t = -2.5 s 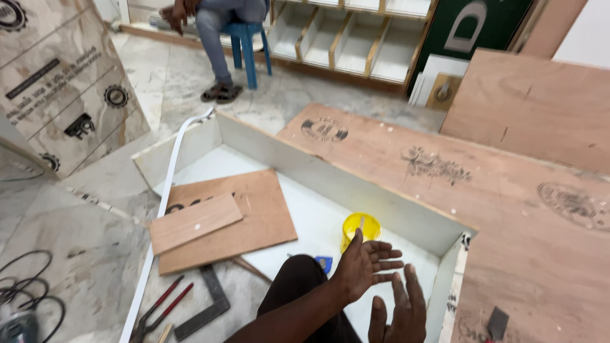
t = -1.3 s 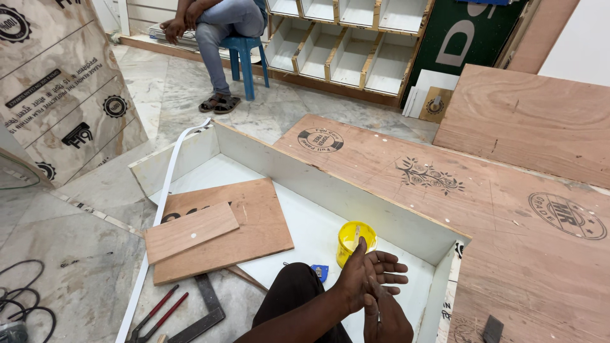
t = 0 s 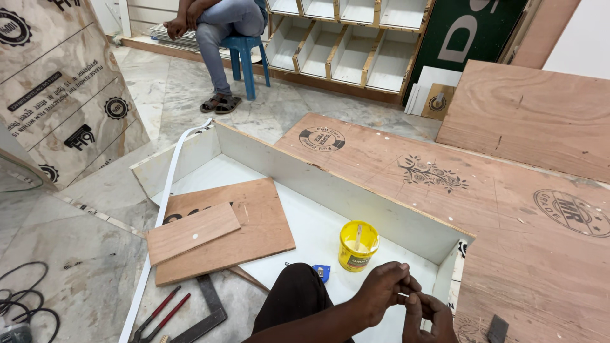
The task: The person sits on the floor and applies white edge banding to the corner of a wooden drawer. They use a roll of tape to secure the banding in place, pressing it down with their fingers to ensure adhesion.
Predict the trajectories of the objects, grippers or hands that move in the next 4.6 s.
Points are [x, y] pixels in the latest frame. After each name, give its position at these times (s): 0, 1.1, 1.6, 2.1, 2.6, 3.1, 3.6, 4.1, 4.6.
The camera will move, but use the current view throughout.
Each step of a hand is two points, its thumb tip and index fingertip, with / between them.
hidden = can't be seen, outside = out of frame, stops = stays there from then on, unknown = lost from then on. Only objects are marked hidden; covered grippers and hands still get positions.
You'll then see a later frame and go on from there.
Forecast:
left hand: [404, 265]/[406, 279] [417, 288]/[419, 290] [417, 295]/[414, 296] [437, 297]/[416, 279] [448, 317]/[430, 299] stops
right hand: [412, 300]/[420, 299] [425, 291]/[424, 301] [427, 297]/[436, 307] [427, 318]/[440, 312] [436, 330]/[451, 326] [436, 325]/[451, 324] [435, 326]/[450, 324] [435, 324]/[451, 320] [440, 321]/[452, 319]

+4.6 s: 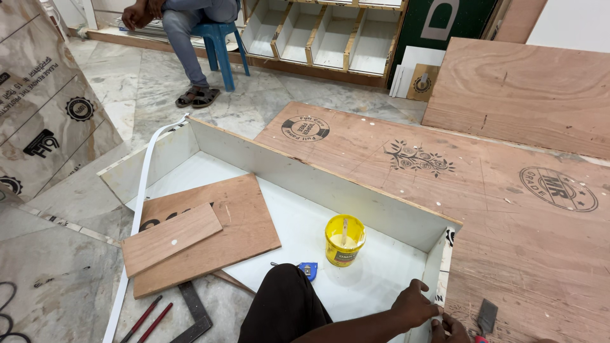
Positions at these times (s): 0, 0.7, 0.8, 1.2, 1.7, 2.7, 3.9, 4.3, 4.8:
small thin metal blade: hidden hidden hidden hidden hidden hidden outside [355, 318] [358, 291]
left hand: [442, 312]/[423, 290] [441, 311]/[423, 288] [441, 311]/[423, 288] [439, 305]/[420, 281] [438, 272]/[425, 259] [444, 246]/[427, 249] outside [351, 307]/[349, 320] [302, 300]/[303, 275]
right hand: [434, 312]/[446, 309] [433, 311]/[449, 307] [432, 311]/[448, 307] [432, 308]/[445, 304] [430, 286]/[440, 285] [435, 263]/[442, 266] outside [350, 318]/[353, 321] [337, 326]/[343, 321]

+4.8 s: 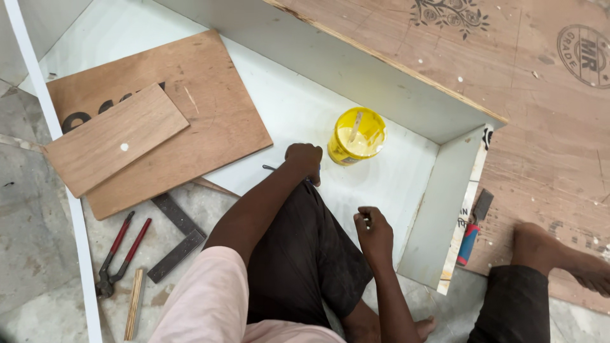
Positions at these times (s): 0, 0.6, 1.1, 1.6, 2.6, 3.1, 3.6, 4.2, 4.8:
small thin metal blade: [390, 188] [402, 155] [397, 182] [393, 209] [397, 266] hidden hidden hidden hidden
left hand: [315, 186]/[313, 160] [329, 109]/[329, 108] [344, 125]/[343, 117] [333, 116]/[327, 122] [163, 211]/[156, 214] [448, 258]/[436, 217] [462, 215]/[453, 193] [485, 140]/[471, 132] [490, 117]/[474, 121]
right hand: [357, 215]/[362, 210] [388, 146]/[393, 147] [388, 132]/[394, 133] [373, 194]/[382, 198] [382, 249]/[392, 255] [469, 288]/[472, 284] [445, 248]/[450, 242] [471, 175]/[467, 175] [477, 150]/[472, 154]

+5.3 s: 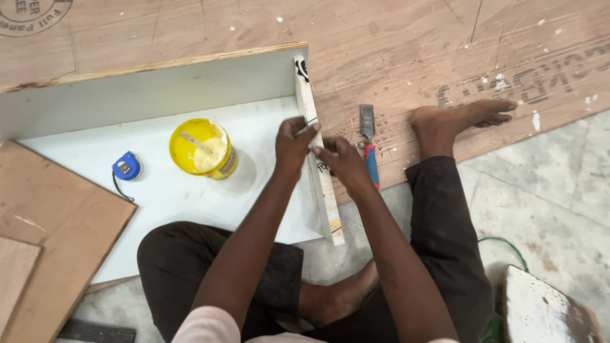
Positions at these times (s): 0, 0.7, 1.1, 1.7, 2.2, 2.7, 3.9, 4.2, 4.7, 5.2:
left hand: [317, 127]/[303, 120] [322, 146]/[308, 136] [306, 72]/[299, 74] [296, 60]/[298, 70] [303, 67]/[299, 73] [325, 143]/[313, 131] [333, 222]/[320, 201] [333, 180]/[319, 164] [338, 210]/[320, 191] [322, 112]/[310, 111]
right hand: [314, 149]/[321, 147] [330, 189]/[330, 183] [312, 108]/[316, 108] [306, 81]/[312, 85] [305, 68]/[310, 81] [325, 145]/[330, 139] [336, 233]/[344, 214] [329, 199]/[336, 180] [338, 230]/[342, 213] [320, 135]/[327, 126]

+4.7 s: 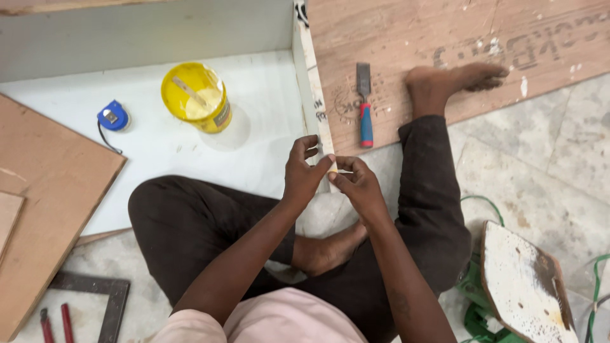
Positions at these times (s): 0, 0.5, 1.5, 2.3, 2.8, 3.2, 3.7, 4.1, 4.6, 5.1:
roll of masking tape: hidden hidden hidden hidden hidden hidden [300, 317] [426, 293] [475, 285] [309, 269]
left hand: [331, 157]/[313, 139] [317, 57]/[304, 58] [297, 7]/[296, 20] [340, 168]/[327, 156] [237, 201]/[240, 197] [53, 279]/[58, 285] [214, 326]/[257, 239] [530, 310]/[510, 267] [297, 203]/[300, 199] [298, 248]/[307, 210]
right hand: [331, 174]/[334, 161] [315, 80]/[321, 74] [300, 16]/[307, 22] [340, 179]/[341, 166] [292, 204]/[295, 210] [275, 191]/[281, 195] [468, 264]/[466, 219] [419, 294]/[431, 282] [475, 304]/[464, 280] [356, 267]/[344, 249]

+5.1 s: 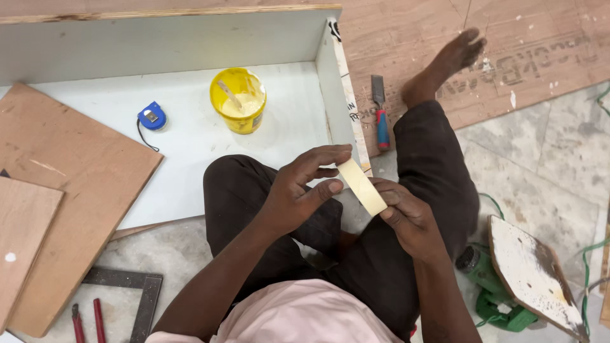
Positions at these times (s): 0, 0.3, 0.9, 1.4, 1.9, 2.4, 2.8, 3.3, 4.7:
roll of masking tape: [362, 187] [367, 155] [386, 118] [369, 63] [343, 10] [338, 9] [338, 13] [341, 41] [333, 34]
left hand: [341, 184]/[348, 153] [352, 168]/[352, 144] [361, 131]/[358, 119] [337, 64]/[339, 64] [306, 22]/[302, 31] [302, 29]/[296, 31] [297, 29]/[301, 37] [300, 30]/[301, 35] [293, 35]/[294, 41]
right hand: [383, 209]/[369, 198] [372, 188]/[372, 177] [383, 154]/[379, 139] [376, 86]/[373, 75] [332, 22]/[332, 11] [326, 22]/[331, 16] [325, 28]/[330, 19] [332, 38]/[320, 34] [318, 30]/[319, 31]

